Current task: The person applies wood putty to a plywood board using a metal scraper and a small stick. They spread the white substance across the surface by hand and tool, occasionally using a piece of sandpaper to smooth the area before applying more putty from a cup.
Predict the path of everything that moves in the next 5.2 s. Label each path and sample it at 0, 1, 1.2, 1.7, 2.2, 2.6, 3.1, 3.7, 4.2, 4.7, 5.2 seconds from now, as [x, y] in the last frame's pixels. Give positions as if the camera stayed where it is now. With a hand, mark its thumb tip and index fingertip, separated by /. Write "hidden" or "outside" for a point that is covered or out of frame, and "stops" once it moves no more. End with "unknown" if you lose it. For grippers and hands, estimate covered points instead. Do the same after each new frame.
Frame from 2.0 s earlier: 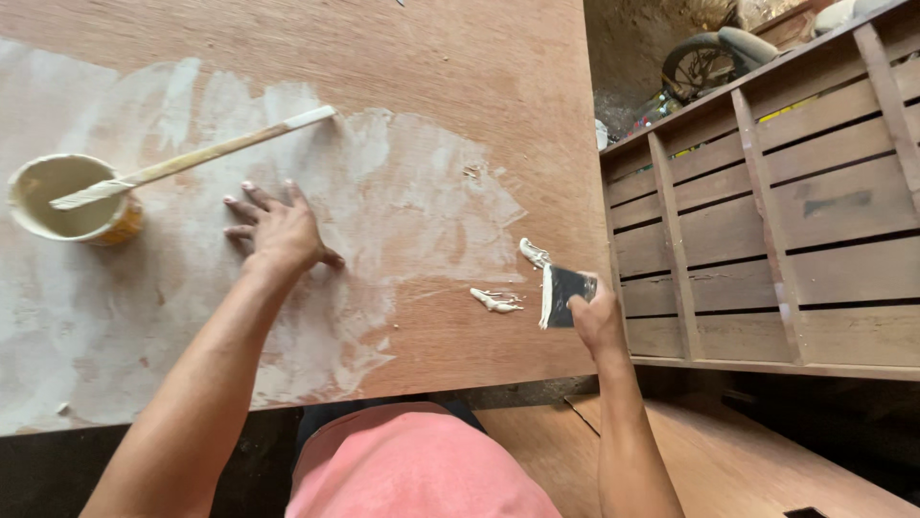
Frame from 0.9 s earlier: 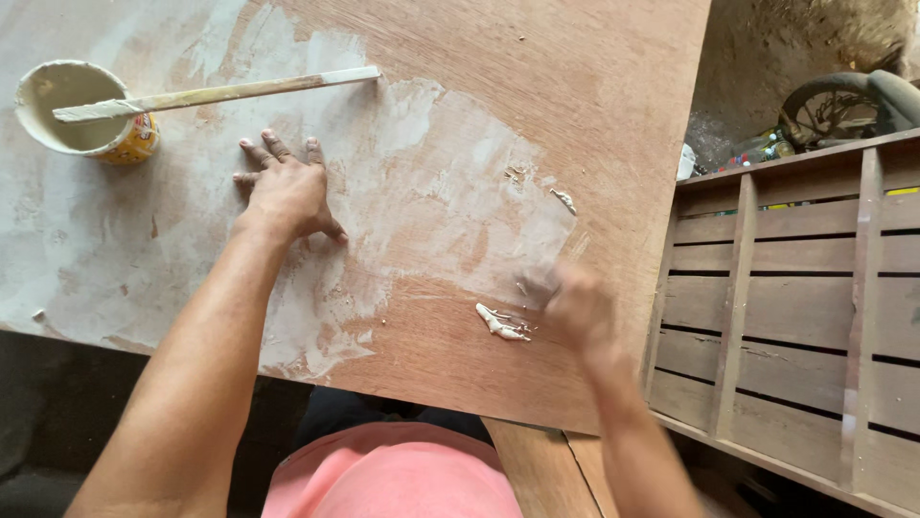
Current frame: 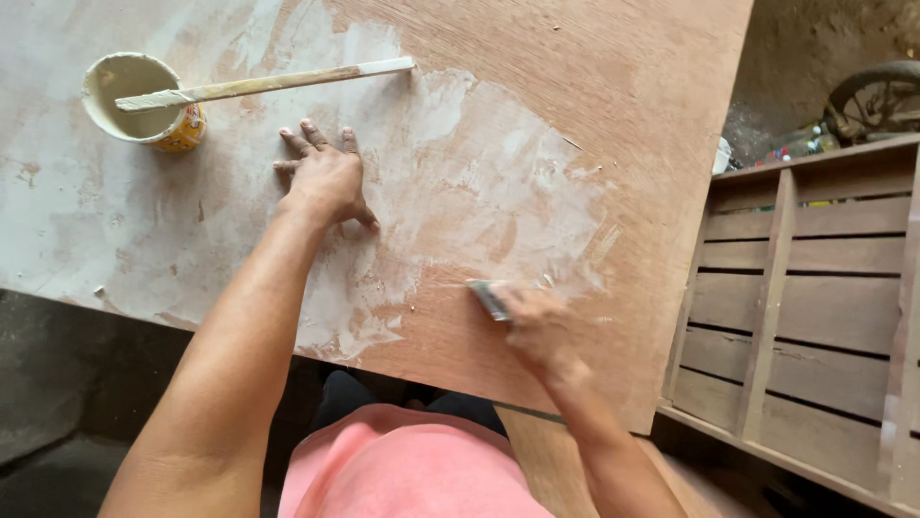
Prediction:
flat metal scraper: [490, 299] [437, 303] [455, 353] [465, 318] [437, 290] [417, 378] [354, 381] [460, 390] [461, 388] [455, 341] [525, 340]
left hand: [375, 231]/[342, 125] [340, 243]/[367, 137] [337, 242]/[367, 138] [341, 250]/[363, 141] [331, 314]/[333, 222] [273, 308]/[301, 258] [274, 315]/[299, 262] [271, 313]/[303, 258] [272, 318]/[301, 263] [267, 321]/[303, 266] [290, 312]/[329, 267]
right hand: [522, 296]/[505, 276] [446, 301]/[444, 286] [465, 358]/[456, 344] [471, 310]/[471, 311] [425, 308]/[433, 283] [429, 390]/[406, 366] [373, 397]/[348, 375] [483, 407]/[452, 385] [479, 393]/[455, 373] [467, 332]/[457, 335] [520, 338]/[504, 323]

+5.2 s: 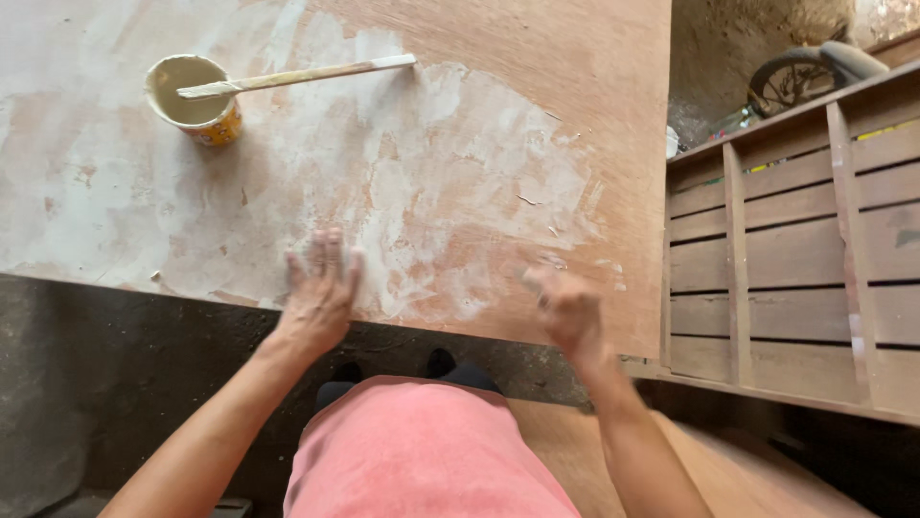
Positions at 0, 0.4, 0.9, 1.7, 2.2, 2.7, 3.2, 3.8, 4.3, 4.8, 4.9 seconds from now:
flat metal scraper: [542, 281] [519, 313] [479, 283] [542, 193] [588, 181] [527, 330] [510, 304] [484, 281] [456, 303] [469, 328] [460, 314]
left hand: [325, 293]/[357, 248] [370, 300]/[390, 255] [373, 300]/[391, 253] [377, 300]/[391, 257] [375, 300]/[387, 259] [369, 299]/[387, 256] [364, 300]/[381, 256] [357, 291]/[369, 249] [348, 297]/[366, 251] stops
right hand: [537, 279]/[521, 270] [532, 324]/[516, 299] [502, 276]/[492, 280] [553, 184]/[547, 199] [573, 185]/[575, 183] [537, 349]/[517, 327] [516, 320]/[517, 314] [497, 290]/[489, 275] [479, 316]/[446, 301] [484, 343]/[454, 329] [466, 330]/[444, 316]

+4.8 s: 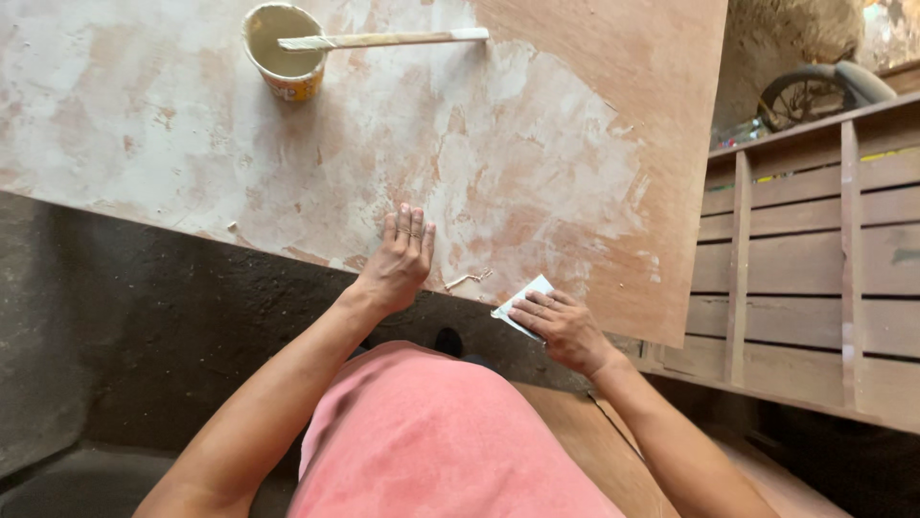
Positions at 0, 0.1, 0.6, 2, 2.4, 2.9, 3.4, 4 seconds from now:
flat metal scraper: [523, 305] [517, 291] [546, 309] [476, 276] [540, 292] [633, 281] [631, 332] [592, 317]
left hand: [407, 265]/[428, 220] [404, 266]/[426, 220] [405, 259]/[426, 217] [397, 260]/[415, 221] [394, 252]/[415, 214] [465, 301]/[487, 243] [508, 289]/[516, 254] [506, 292]/[517, 252]
right hand: [536, 321]/[510, 305] [521, 307]/[502, 292] [570, 327]/[536, 312] [470, 297]/[479, 285] [545, 303]/[544, 290] [639, 290]/[635, 273] [642, 347]/[624, 323] [607, 318]/[599, 312]

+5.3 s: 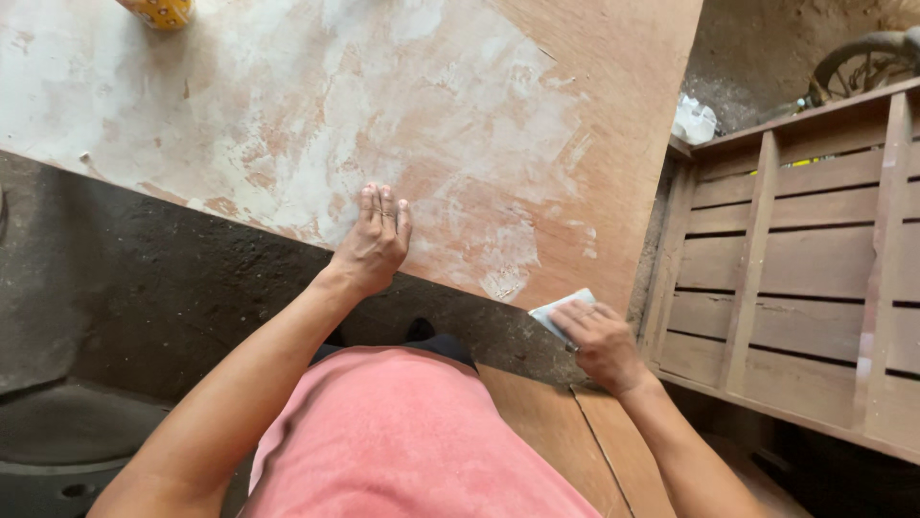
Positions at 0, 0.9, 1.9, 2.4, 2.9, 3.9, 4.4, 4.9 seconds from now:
flat metal scraper: [561, 314] [435, 264] [256, 235] [69, 109] outside [9, 194] outside outside
wooden stirring stick: outside outside outside outside outside [232, 56] stops
left hand: [387, 244]/[401, 201] [361, 250]/[378, 186] [166, 253]/[113, 198] [70, 121]/[59, 105] outside outside outside outside
right hand: [580, 325]/[559, 309] [449, 279]/[447, 275] [274, 236]/[266, 231] [88, 112]/[66, 89] outside outside outside outside

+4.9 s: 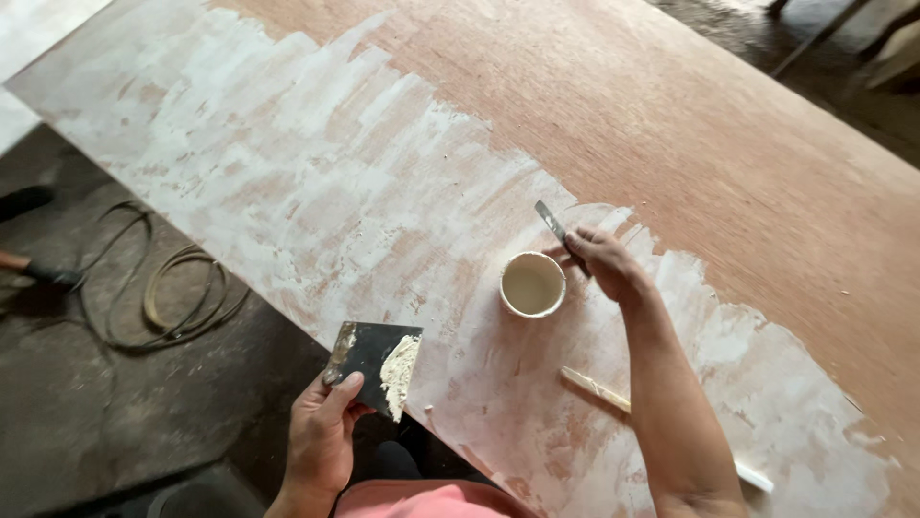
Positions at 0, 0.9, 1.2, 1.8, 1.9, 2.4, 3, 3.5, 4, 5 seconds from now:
flat metal scraper: [375, 367] [497, 336] [500, 327] [487, 316] [488, 315] [485, 335] [492, 325] [488, 324] [497, 328] [488, 296]
metal knife: [562, 237] [608, 470] [578, 424] [537, 401] [537, 400] [558, 349] [559, 375] [615, 372] [569, 356] [555, 378]
left hand: [351, 375]/[361, 370] [481, 337]/[490, 339] [490, 331]/[502, 323] [476, 323]/[488, 319] [478, 322]/[488, 318] [472, 331]/[481, 335] [481, 320]/[487, 327] [478, 319]/[483, 324] [482, 321]/[491, 323] [478, 306]/[489, 305]
right hand: [570, 235]/[563, 251] [642, 476]/[623, 460] [586, 455]/[599, 421] [548, 431]/[548, 406] [547, 427]/[547, 403] [564, 364]/[561, 349] [552, 380]/[549, 366] [613, 379]/[618, 383] [579, 378]/[578, 360] [565, 389]/[557, 371]

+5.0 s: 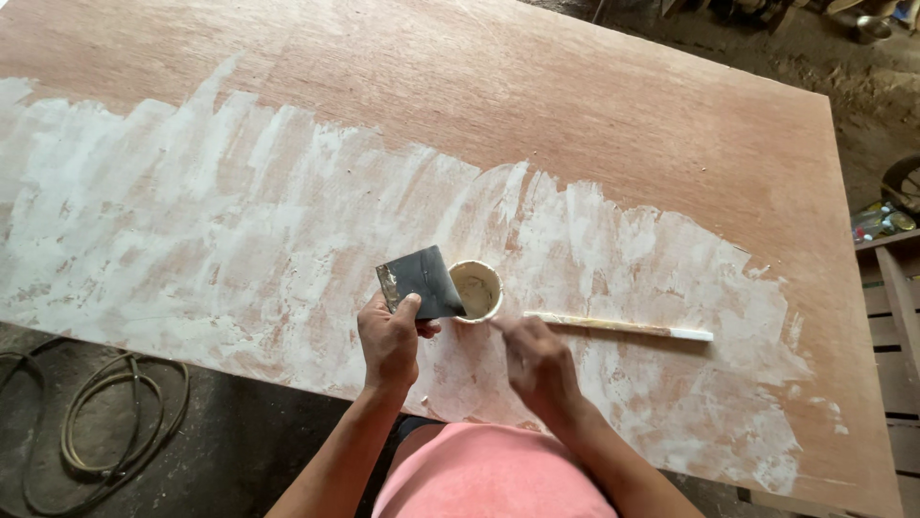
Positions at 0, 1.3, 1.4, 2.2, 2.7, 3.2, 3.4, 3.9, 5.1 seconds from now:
flat metal scraper: [418, 283] [454, 329] [457, 334] [429, 247] [460, 274] [539, 347] [662, 388] [690, 378] [680, 400]
yellow putty cup: [473, 292] [473, 292] [473, 292] [456, 289] [497, 322] [568, 375] [674, 425] [724, 417] [812, 441]
metal knife: [503, 325] [524, 334] [525, 336] [567, 355] [594, 351] [731, 461] [797, 504] [825, 493] [868, 439]
left hand: [414, 296]/[423, 291] [432, 344]/[441, 333] [443, 342]/[445, 336] [477, 336]/[425, 265] [487, 353]/[440, 286] [549, 392]/[494, 352] [649, 449]/[607, 392] [684, 464]/[637, 385] [822, 471]/[828, 422]
right hand: [516, 331]/[503, 319] [532, 351]/[524, 336] [534, 348]/[525, 333] [567, 366]/[578, 352] [599, 367]/[612, 333] [744, 491]/[744, 467] outside/[796, 495] outside/[840, 500] [919, 454]/[894, 437]

